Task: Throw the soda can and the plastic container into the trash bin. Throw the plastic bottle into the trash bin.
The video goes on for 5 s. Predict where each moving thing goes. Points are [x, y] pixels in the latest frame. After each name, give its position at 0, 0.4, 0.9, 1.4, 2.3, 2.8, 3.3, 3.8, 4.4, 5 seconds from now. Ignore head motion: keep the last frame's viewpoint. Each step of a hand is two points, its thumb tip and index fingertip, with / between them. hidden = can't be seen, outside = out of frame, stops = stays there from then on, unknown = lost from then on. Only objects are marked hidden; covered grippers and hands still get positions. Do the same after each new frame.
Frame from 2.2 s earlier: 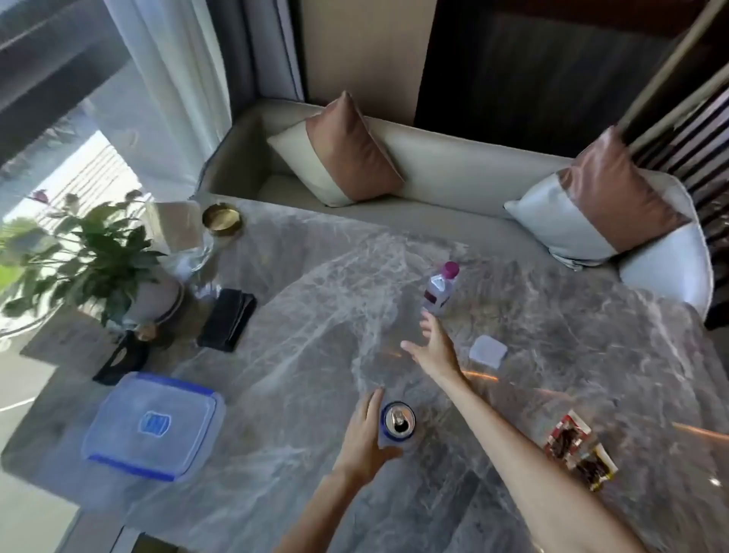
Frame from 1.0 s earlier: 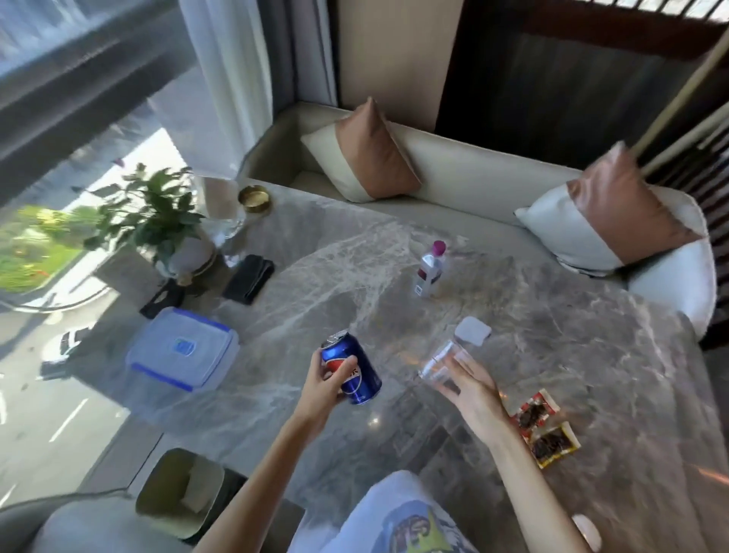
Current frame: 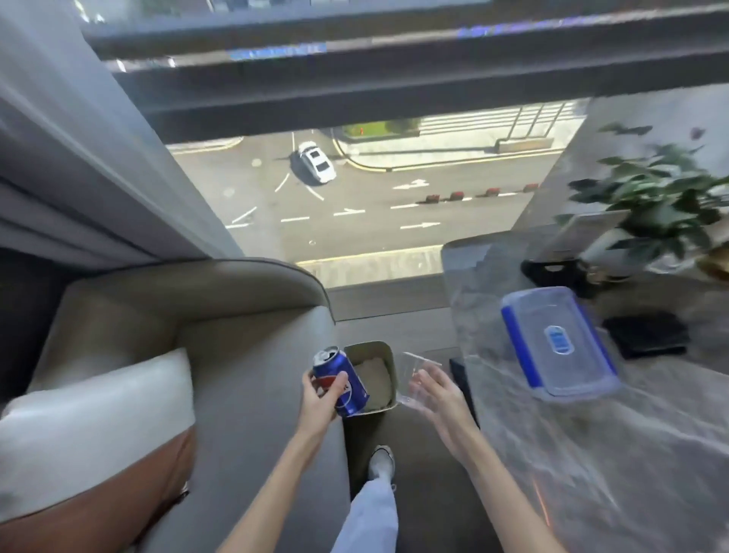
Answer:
blue soda can: [341, 382] [353, 388] [359, 378] [359, 389] stops
small clear plastic container: [419, 382] [390, 375] hidden hidden hidden hidden hidden hidden hidden hidden
plastic bottle with purple cap: outside outside outside outside outside outside outside outside outside [408, 421]
left hand: [345, 377]/[325, 366] [357, 375]/[346, 373] [363, 372]/[344, 372] [377, 396]/[365, 380] outside outside outside outside outside [349, 402]/[350, 403]
right hand: [416, 377]/[418, 367] [385, 368]/[395, 368] [377, 374]/[390, 369] [393, 387]/[406, 371] outside outside outside outside outside [466, 441]/[452, 445]

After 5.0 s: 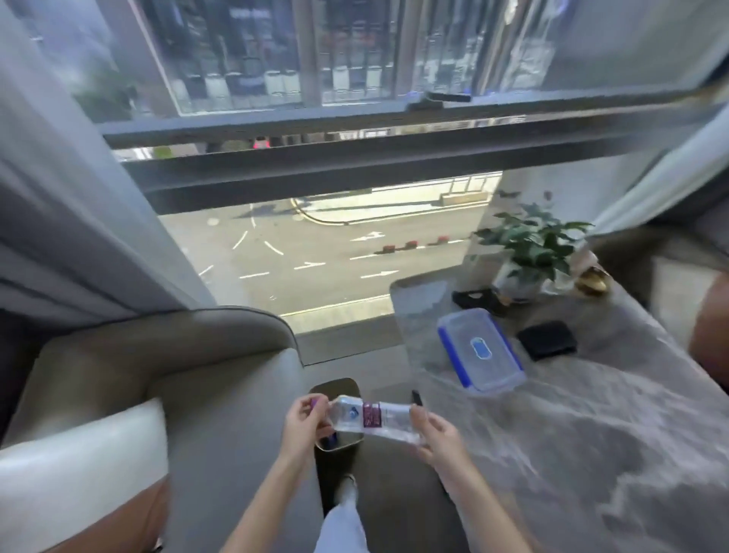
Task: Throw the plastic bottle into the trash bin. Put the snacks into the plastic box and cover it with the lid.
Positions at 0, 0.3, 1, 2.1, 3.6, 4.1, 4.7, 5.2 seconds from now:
plastic bottle with purple cap: [370, 416] [345, 410] [339, 407] [340, 381] hidden hidden hidden hidden
clear plastic box with blue clips: [481, 353] [481, 353] hidden hidden [478, 353] [475, 361] [555, 520] outside
clear lid with blue label: [481, 348] [481, 348] hidden hidden [480, 350] [478, 359] [559, 518] outside
left hand: [324, 402]/[325, 404] [314, 403]/[314, 403] [324, 397]/[326, 398] [321, 393]/[323, 393] [459, 313]/[444, 298] [463, 344]/[451, 347] [556, 476]/[561, 454] outside
right hand: [409, 414]/[401, 423] [369, 406]/[367, 417] [352, 407]/[351, 412] [357, 397]/[361, 397] [529, 368]/[540, 369] [509, 329]/[504, 338] outside outside

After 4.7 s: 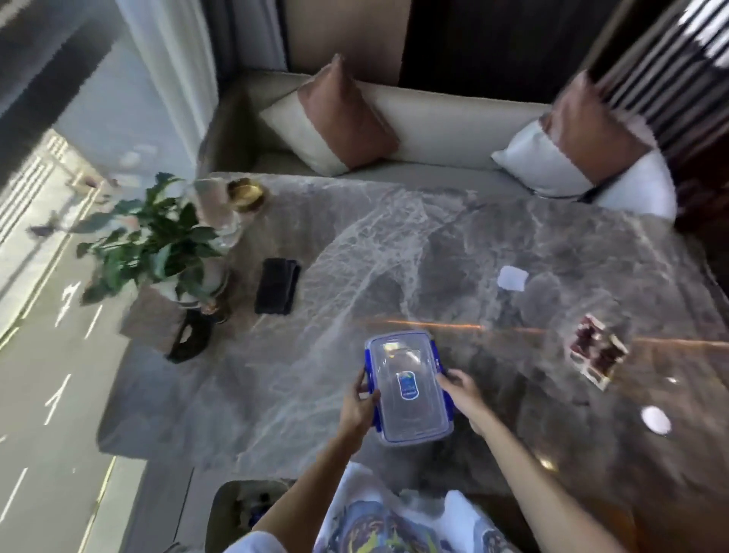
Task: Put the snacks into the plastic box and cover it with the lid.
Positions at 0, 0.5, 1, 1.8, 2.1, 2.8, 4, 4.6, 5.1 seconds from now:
clear plastic box with blue clips: [408, 389] [490, 395] [484, 396] [471, 404] [472, 406] [478, 396] [447, 379] [452, 373] [452, 373]
clear lid with blue label: [408, 385] [499, 391] [492, 393] [479, 401] [481, 402] [531, 391] [522, 390] stops
left hand: [381, 392]/[367, 366] [480, 393]/[466, 380] [471, 397]/[468, 390] [452, 409]/[447, 401] [455, 413]/[444, 391] [462, 371]/[451, 334] [418, 387]/[412, 368] [474, 344]/[460, 323] [596, 329]/[578, 321]
right hand: [439, 381]/[442, 379] [538, 394]/[536, 391] [539, 394]/[523, 399] [526, 397]/[517, 394] [507, 399]/[514, 387] [566, 386]/[565, 379] [552, 393]/[555, 384] [603, 370]/[598, 373] [622, 344]/[627, 360]

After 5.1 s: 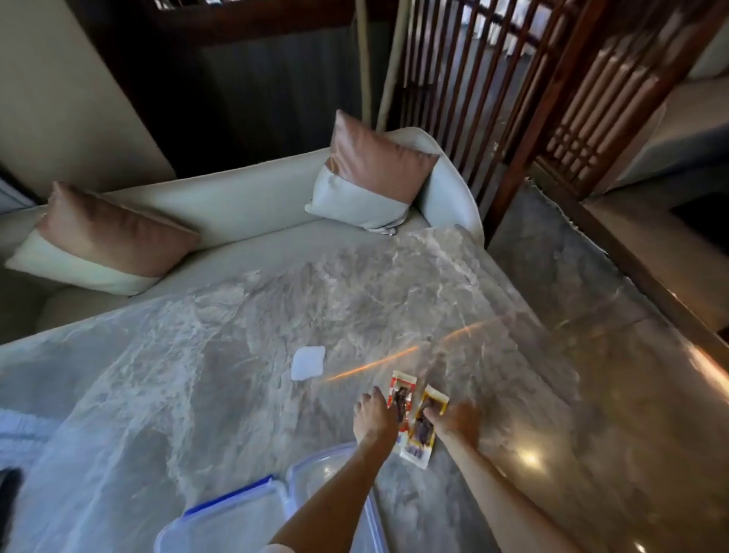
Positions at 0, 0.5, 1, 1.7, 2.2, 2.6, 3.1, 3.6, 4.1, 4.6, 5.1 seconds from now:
red snack packet: [401, 398] [408, 400] [388, 394] [124, 512] [172, 548] outside outside outside outside outside outside
yellow snack packet: [425, 425] [426, 412] [423, 412] [172, 505] [196, 508] [216, 533] [229, 537] [233, 541] [230, 532] [230, 531] [224, 533]
left hand: [391, 404]/[377, 395] [406, 412]/[388, 406] [379, 400]/[379, 393] outside/[135, 497] [132, 552]/[133, 525] [156, 551]/[164, 548] outside outside outside outside/[216, 546] [309, 488]/[311, 450]
right hand: [425, 407]/[439, 422] [426, 413]/[428, 420] [423, 408]/[422, 402] [156, 520]/[173, 491] [214, 501]/[216, 502] [246, 524]/[248, 527] [261, 534]/[255, 534] [257, 543]/[266, 534] outside/[249, 543] outside/[248, 533] outside

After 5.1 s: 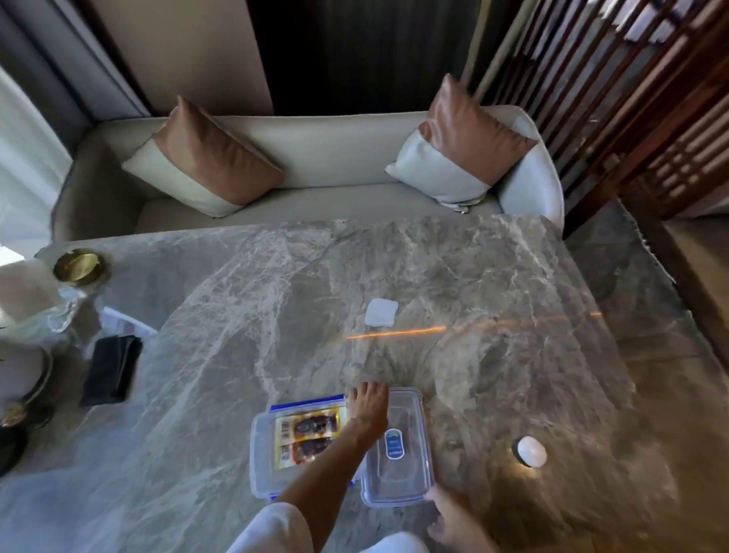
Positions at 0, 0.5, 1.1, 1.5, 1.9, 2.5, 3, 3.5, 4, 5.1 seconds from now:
clear plastic box with blue clips: [303, 446] [303, 446] [303, 446] [303, 446] [303, 446] [319, 453] [320, 441] [325, 412] [326, 411] [319, 401]
clear lid with blue label: [393, 444] [400, 416] [346, 376] [311, 439] [316, 446] [321, 445] [320, 434] [323, 409] [325, 407] [317, 396]
left hand: [377, 413]/[381, 384] [371, 395]/[372, 367] [292, 387]/[284, 377] [256, 471]/[251, 461] [256, 474]/[253, 461] [267, 468]/[262, 451] [299, 462]/[303, 469] [305, 410]/[280, 394] [299, 414]/[277, 394] [288, 420]/[256, 401]
right hand: [426, 496]/[425, 501] [433, 458]/[435, 441] [382, 382]/[393, 354] [345, 433]/[350, 398] [351, 444]/[358, 411] [353, 449]/[368, 422] [319, 409]/[334, 389] [339, 405]/[351, 398] [349, 397]/[360, 388] [352, 395]/[350, 377]

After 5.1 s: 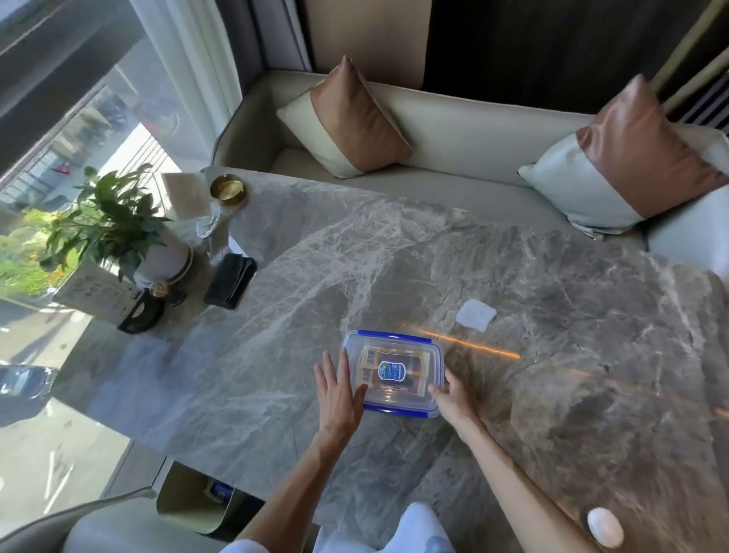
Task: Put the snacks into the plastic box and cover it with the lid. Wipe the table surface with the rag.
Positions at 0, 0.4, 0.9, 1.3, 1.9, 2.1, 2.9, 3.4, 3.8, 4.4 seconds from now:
clear plastic box with blue clips: [392, 375] [334, 367] [176, 374] [143, 359] stops
clear lid with blue label: [392, 371] [335, 362] [177, 371] [143, 355] [137, 357] stops
left hand: [363, 380]/[340, 352] [303, 385]/[284, 353] [152, 403]/[133, 407] [121, 391]/[96, 401] [128, 375]/[92, 376] [125, 376]/[83, 376] [140, 380]/[105, 374] [142, 378]/[108, 367] [206, 341]/[208, 346] [214, 277]/[203, 280]
right hand: [428, 383]/[430, 365] [367, 368]/[376, 348] [202, 345]/[203, 327] [162, 324]/[164, 311] [158, 334]/[164, 309] [153, 338]/[154, 308] [152, 354]/[145, 330] [150, 349]/[142, 324] [262, 308]/[269, 310] [233, 256]/[244, 253]

